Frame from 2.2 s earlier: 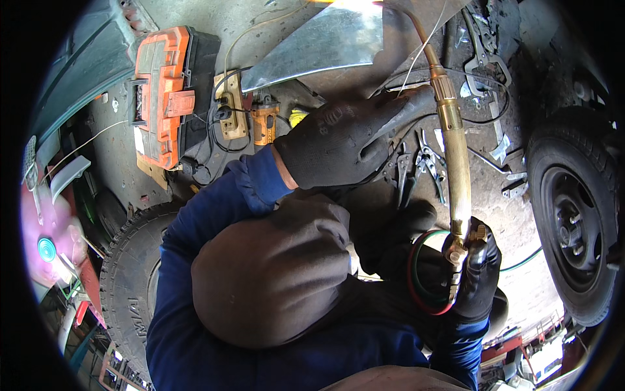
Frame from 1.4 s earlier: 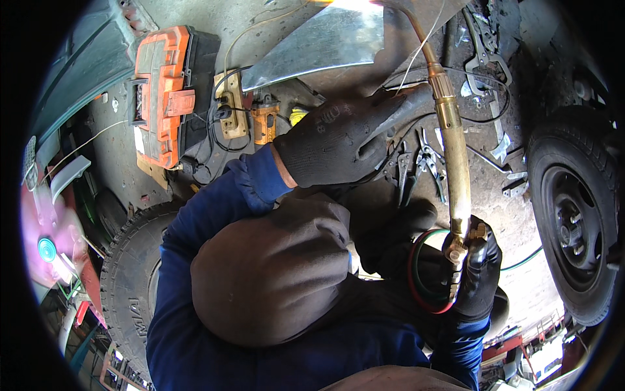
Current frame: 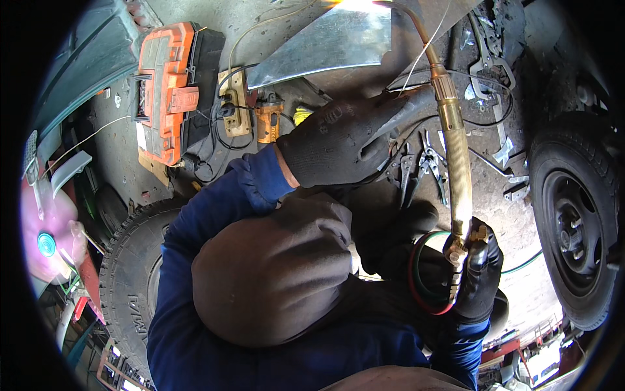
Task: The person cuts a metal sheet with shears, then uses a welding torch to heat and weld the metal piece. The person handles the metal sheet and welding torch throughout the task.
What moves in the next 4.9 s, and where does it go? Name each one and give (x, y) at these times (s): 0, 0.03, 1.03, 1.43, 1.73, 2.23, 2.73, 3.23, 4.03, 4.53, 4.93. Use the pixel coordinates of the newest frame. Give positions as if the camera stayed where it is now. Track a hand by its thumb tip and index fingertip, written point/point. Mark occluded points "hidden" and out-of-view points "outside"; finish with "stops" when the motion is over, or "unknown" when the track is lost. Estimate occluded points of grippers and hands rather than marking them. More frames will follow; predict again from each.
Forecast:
brass welding torch: (456, 147) (456, 147) (454, 141) (463, 139) (497, 136) (486, 133) (467, 121) (448, 126) (446, 128) stops
thin filler rod: (426, 47) (426, 47) (423, 42) (417, 33) (210, 64) (274, 49) (300, 51) (309, 49) stops
left hand: (381, 136)/(413, 95) (380, 135)/(413, 95) (375, 134)/(412, 91) (376, 136)/(417, 75) (219, 107)/(213, 19) (222, 138)/(238, 91) (256, 120)/(271, 81) (265, 111)/(280, 76) stops
right hand: (485, 242)/(459, 228) (484, 242)/(459, 228) (484, 236)/(459, 225) (493, 249)/(461, 236) (506, 263)/(473, 227) (502, 268)/(468, 231) (492, 250)/(466, 223) (482, 243)/(455, 225) (482, 237)/(455, 228) stops

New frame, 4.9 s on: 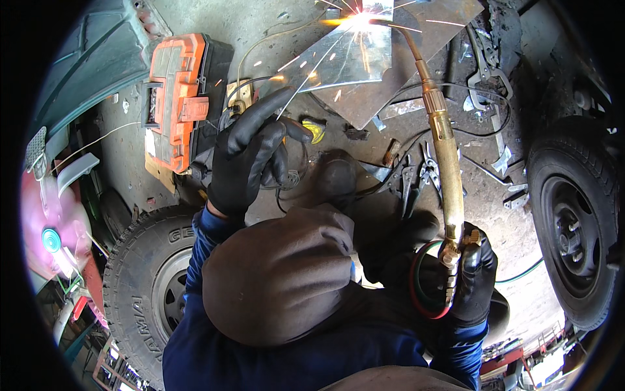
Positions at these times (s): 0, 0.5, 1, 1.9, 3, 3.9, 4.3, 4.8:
brass welding torch: (445, 147) (445, 148) (446, 148) (444, 149) (448, 139) (470, 137) stops
thin filler rod: (313, 71) (312, 72) (311, 71) (311, 71) (257, 54) (310, 68) (309, 53) (386, 84)
shiny tapered metal sheet: (348, 58) (348, 58) (348, 58) (348, 58) (348, 58) (370, 61) (370, 60) (390, 58)
left hand: (276, 124)/(288, 91) (274, 124)/(288, 94) (271, 125)/(287, 92) (273, 124)/(286, 93) (235, 110)/(242, 75) (313, 151)/(314, 115) (310, 146)/(308, 102) (350, 166)/(363, 117)
right hand: (475, 246)/(453, 238) (475, 247)/(453, 232) (476, 247)/(454, 231) (474, 246)/(453, 233) (483, 256)/(455, 237) (489, 266)/(466, 241) (487, 271)/(465, 238) (486, 269)/(459, 243)

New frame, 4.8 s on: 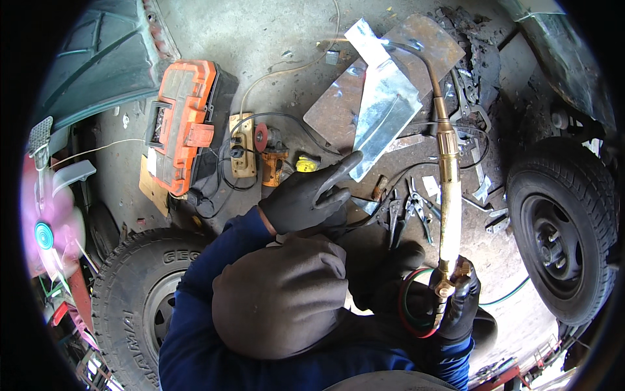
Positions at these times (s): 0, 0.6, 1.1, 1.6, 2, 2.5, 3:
brass welding torch: (448, 168) (463, 164) (454, 166) (435, 171) (422, 169) stops
thin filler rod: (379, 125) (378, 129) (360, 119) (340, 93) stops
shiny tapered metal sheet: (385, 104) (395, 92) stops
left hand: (346, 198)/(359, 154) (355, 180)/(364, 135) (334, 172)/(342, 129) (302, 142)/(314, 109) stops
right hand: (470, 279)/(444, 262) (478, 283)/(450, 260) (475, 280)/(447, 263) (446, 273)/(428, 257) (438, 267)/(419, 256) stops

